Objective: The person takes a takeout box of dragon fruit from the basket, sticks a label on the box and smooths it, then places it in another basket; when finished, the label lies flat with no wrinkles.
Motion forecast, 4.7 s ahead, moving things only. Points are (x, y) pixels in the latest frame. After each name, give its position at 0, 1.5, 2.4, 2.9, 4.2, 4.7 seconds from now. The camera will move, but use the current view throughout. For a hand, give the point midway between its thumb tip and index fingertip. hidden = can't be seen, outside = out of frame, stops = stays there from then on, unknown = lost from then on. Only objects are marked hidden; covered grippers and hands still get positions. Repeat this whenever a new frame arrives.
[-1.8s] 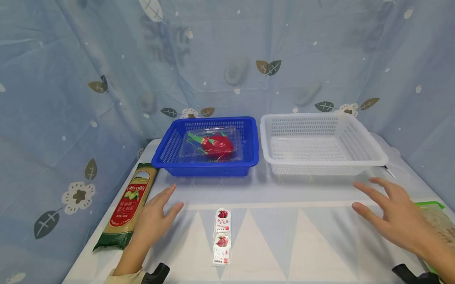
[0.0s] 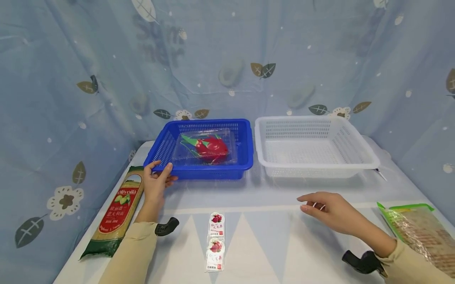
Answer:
clear plastic box of dragon fruit: (205, 148) (205, 148) (203, 149) (200, 148) (198, 142) (208, 135)
right hand: (298, 204) (215, 129) (214, 139) (212, 138) (213, 131) (226, 123)

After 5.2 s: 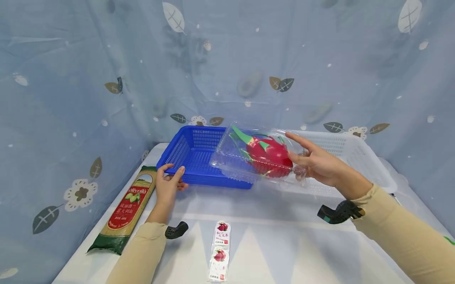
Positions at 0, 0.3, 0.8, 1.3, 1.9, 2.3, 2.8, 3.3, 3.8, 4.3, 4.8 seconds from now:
clear plastic box of dragon fruit: (260, 155) (277, 168) (294, 215) (293, 223) (290, 215) stops
left hand: (175, 165) (175, 165) (175, 165) (175, 165) (174, 165) (175, 165) (173, 164) (173, 164) (177, 168) (202, 200) (218, 219)
right hand: (285, 143) (307, 160) (324, 203) (315, 213) (311, 205) (310, 205) (312, 205) (312, 206) (323, 201) (339, 201) (342, 209)

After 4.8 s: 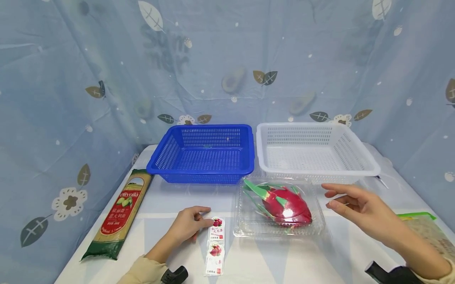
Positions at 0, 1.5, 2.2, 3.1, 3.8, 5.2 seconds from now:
dragon fruit sticker label: (217, 228) (219, 231) (218, 236) (223, 248) (228, 255) (233, 266)
white backing strip with a dragon fruit label: (215, 248) (217, 252) (213, 257) (221, 271) (231, 278) outside
left hand: (211, 216) (216, 226) (216, 235) (219, 245) (223, 244) (226, 252)
right hand: (327, 197) (267, 264) (253, 268) (230, 255) (228, 253) (230, 252)

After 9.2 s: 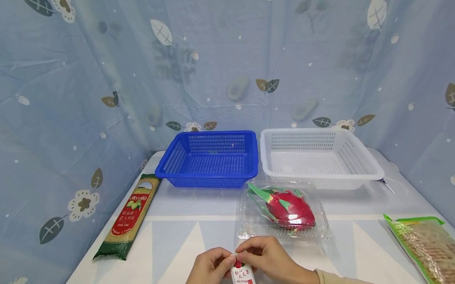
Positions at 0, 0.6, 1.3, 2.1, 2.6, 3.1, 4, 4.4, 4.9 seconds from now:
dragon fruit sticker label: (242, 270) (239, 266) (233, 267) (231, 268) (232, 256) (234, 261) (271, 229) (294, 210) (302, 200)
white backing strip with a dragon fruit label: hidden hidden hidden hidden (233, 275) (224, 252) (208, 241) (206, 235) (200, 234)
left hand: (234, 260) (229, 260) (228, 253) (226, 252) (220, 247) (214, 240) (205, 219) (203, 216) (200, 217)
right hand: (234, 257) (236, 257) (236, 259) (235, 259) (235, 251) (238, 251) (273, 226) (296, 206) (304, 197)

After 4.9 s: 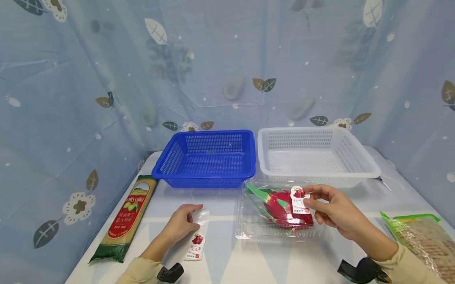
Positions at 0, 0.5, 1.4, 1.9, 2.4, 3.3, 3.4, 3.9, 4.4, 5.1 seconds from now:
dragon fruit sticker label: (300, 200) (301, 195) (305, 191) (292, 196) stops
left hand: (198, 218) (235, 200) (283, 195) (279, 193) (280, 192) (286, 201) (287, 201) (287, 201) (289, 198) (290, 203)
right hand: (301, 197) (303, 193) (307, 188) (294, 193) (294, 194) (293, 198) (293, 198) (293, 199) (293, 198) (294, 202)

